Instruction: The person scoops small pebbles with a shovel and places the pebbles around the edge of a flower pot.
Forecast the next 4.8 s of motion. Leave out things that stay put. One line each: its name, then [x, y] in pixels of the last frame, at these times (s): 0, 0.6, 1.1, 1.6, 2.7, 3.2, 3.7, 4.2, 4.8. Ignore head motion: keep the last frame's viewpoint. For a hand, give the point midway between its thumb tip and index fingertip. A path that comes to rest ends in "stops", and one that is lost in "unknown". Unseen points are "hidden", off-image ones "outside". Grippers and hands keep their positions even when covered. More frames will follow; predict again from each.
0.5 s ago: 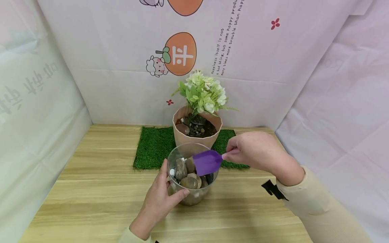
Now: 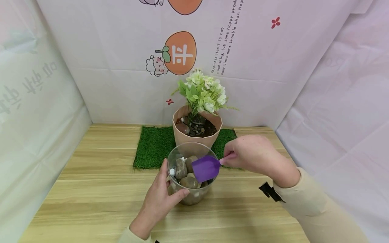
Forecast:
purple shovel with pink handle: [207, 168] [204, 167] [201, 168] [195, 169] [188, 170] [189, 170] [190, 168] [191, 167] [192, 163]
smooth olive-brown pebble: [189, 182] [186, 182] [184, 182] [182, 181] [181, 179] [181, 179] [182, 177] [182, 174] [183, 170]
right hand: [228, 163] [226, 163] [221, 162] [215, 165] [207, 170] [208, 171] [210, 169] [211, 169] [214, 165]

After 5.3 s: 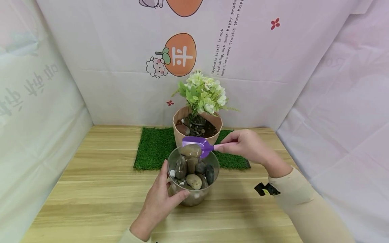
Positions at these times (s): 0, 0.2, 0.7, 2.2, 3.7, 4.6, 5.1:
purple shovel with pink handle: [200, 145] [203, 138] [208, 130] [199, 130] [205, 130] [208, 130] [209, 126]
smooth olive-brown pebble: [190, 151] [194, 143] [199, 134] [191, 135] stops
right hand: [222, 150] [225, 144] [228, 135] [218, 132] [223, 131] [226, 129] [228, 129]

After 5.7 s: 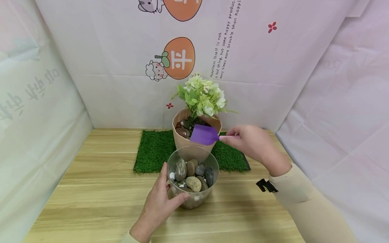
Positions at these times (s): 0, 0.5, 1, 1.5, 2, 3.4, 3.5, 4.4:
purple shovel with pink handle: [205, 135] [201, 151] [199, 162] [198, 165] [197, 167] [195, 169] stops
right hand: [227, 142] [222, 153] [222, 162] [221, 162] [220, 163] [215, 169] stops

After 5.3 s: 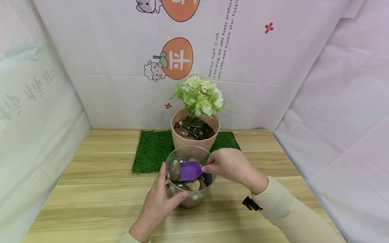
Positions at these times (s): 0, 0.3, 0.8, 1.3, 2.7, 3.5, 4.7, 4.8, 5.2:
purple shovel with pink handle: [191, 171] [191, 171] [189, 173] [189, 172] [188, 169] [189, 168] [200, 149] [201, 147] [203, 139]
streaked gray oblong pebble: [174, 170] [175, 170] [174, 172] [173, 171] [174, 169] [174, 167] [186, 145] [187, 142] [191, 134]
right hand: [209, 171] [209, 172] [207, 173] [207, 171] [204, 167] [206, 167] [217, 152] [218, 150] [220, 144]

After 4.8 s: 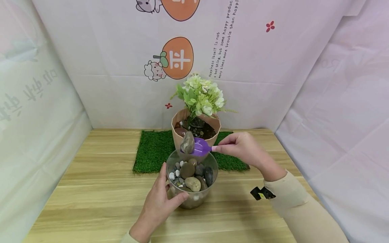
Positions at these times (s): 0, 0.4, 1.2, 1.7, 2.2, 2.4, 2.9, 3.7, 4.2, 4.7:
purple shovel with pink handle: [201, 147] [204, 140] [207, 133] [206, 132] [207, 131] [207, 131] [207, 131] [209, 128] [206, 129] [204, 134]
streaked gray oblong pebble: [188, 142] [191, 134] [197, 127] [197, 126] [199, 125] [199, 124] [197, 126] [197, 122] stops
right hand: [219, 150] [221, 144] [222, 138] [220, 137] [223, 140] [224, 139] [224, 138] [225, 136] [224, 137] [224, 141]

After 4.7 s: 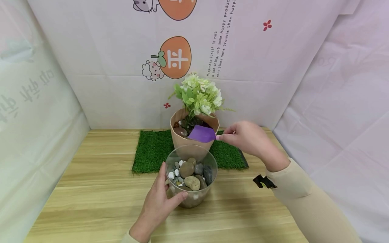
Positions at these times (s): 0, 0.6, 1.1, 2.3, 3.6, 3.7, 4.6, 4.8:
purple shovel with pink handle: [203, 134] [202, 155] [205, 166] [202, 168] [197, 170] [196, 170] [190, 174] [187, 174]
speckled beige oval pebble: [192, 183] [192, 183] [192, 183] [188, 182] [181, 181] [181, 181] [176, 180] [175, 180]
right hand: [223, 140] [224, 156] [224, 163] [220, 164] [215, 168] [215, 168] [209, 170] [206, 170]

